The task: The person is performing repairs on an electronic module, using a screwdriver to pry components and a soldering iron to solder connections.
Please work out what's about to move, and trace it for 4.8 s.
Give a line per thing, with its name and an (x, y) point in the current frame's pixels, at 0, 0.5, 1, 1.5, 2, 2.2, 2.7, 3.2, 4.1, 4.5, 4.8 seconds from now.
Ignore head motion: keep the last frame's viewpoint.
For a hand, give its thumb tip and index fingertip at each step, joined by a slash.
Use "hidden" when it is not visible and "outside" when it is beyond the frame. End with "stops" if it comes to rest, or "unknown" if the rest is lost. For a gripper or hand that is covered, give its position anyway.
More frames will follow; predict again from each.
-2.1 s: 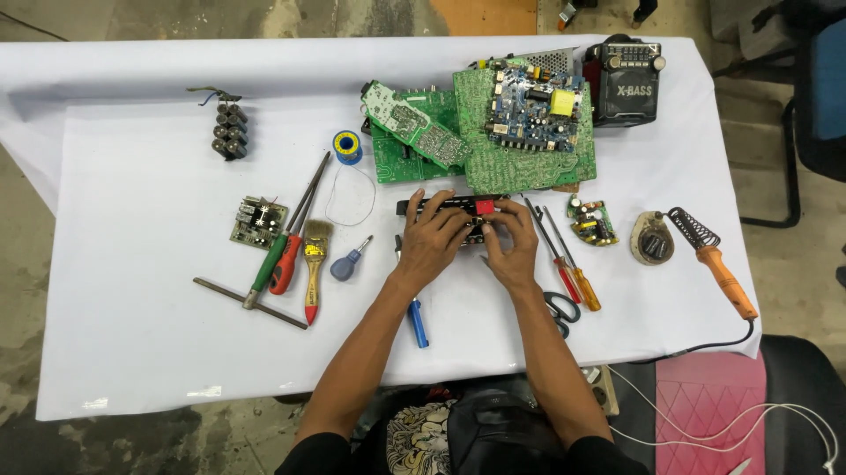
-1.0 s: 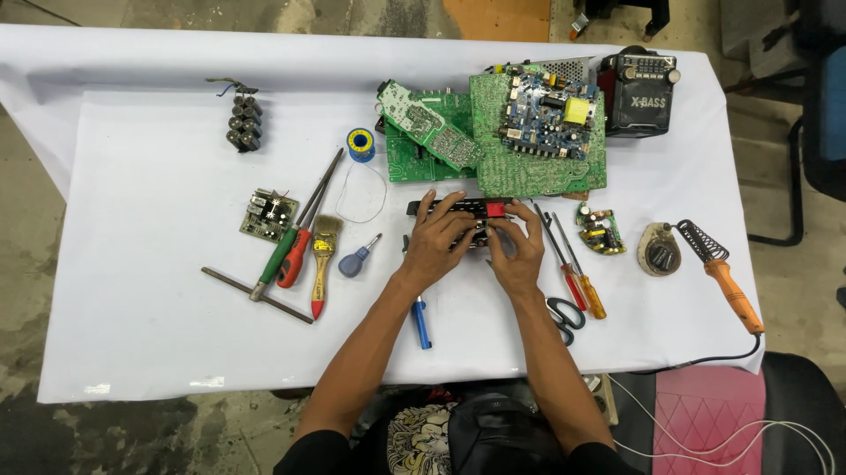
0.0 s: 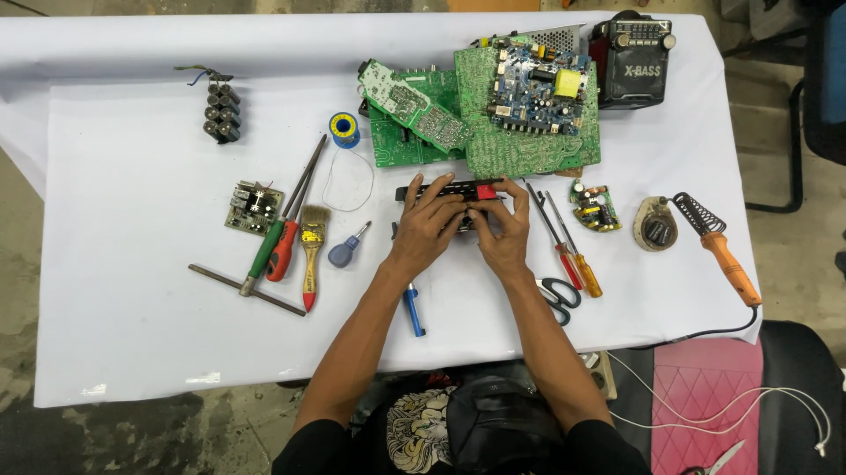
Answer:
left hand: (465, 212)/(465, 207) (448, 214)/(444, 202) (446, 215)/(445, 210) (447, 215)/(445, 212) (449, 215)/(446, 213) (448, 215)/(445, 213) (467, 214)/(465, 203) stops
right hand: (472, 210)/(475, 207) (462, 210)/(465, 206) (460, 211)/(460, 208) (460, 210)/(459, 208) (460, 209)/(458, 207) (463, 211)/(464, 197) (477, 210)/(476, 203) (484, 207)/(483, 202) (473, 209)/(475, 205) (488, 207)/(490, 201) (490, 205)/(492, 200)

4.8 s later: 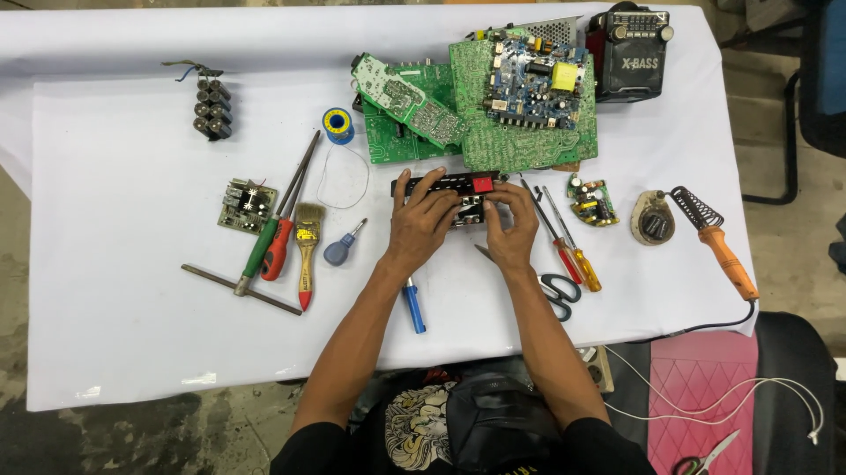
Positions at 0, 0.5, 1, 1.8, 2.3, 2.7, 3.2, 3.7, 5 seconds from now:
left hand: (458, 206)/(459, 200) (459, 205)/(459, 201) (461, 204)/(458, 201) (461, 204)/(460, 201) (458, 207)/(456, 199) (438, 207)/(433, 203) (443, 208)/(440, 204) (446, 211)/(441, 209) (459, 205)/(458, 202)
right hand: (488, 200)/(489, 195) (480, 201)/(481, 197) (479, 202)/(480, 197) (473, 202)/(471, 199) (464, 204)/(466, 198) (460, 205)/(463, 198) (457, 205)/(457, 201) (479, 200)/(480, 196) (478, 202)/(480, 198)

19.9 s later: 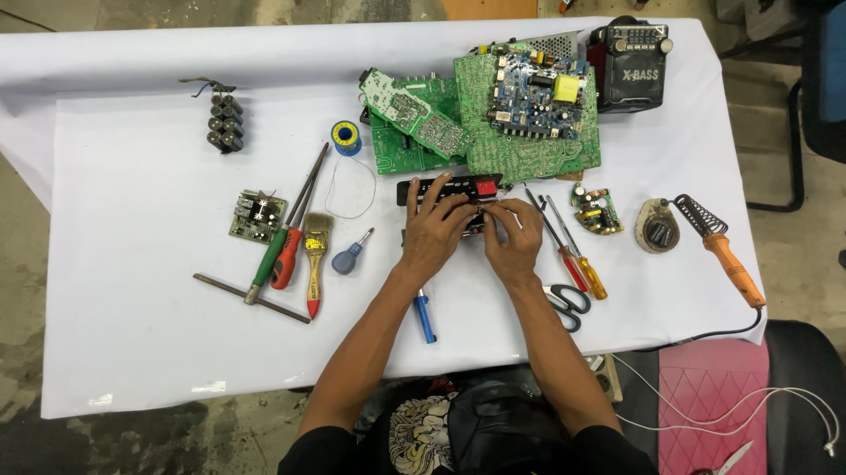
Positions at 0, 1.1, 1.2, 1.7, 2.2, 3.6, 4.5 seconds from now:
left hand: (472, 213)/(473, 209) (474, 215)/(472, 210) (471, 215)/(470, 207) (465, 215)/(462, 212) (466, 215)/(464, 213) (457, 217)/(459, 209) (448, 219)/(447, 210)

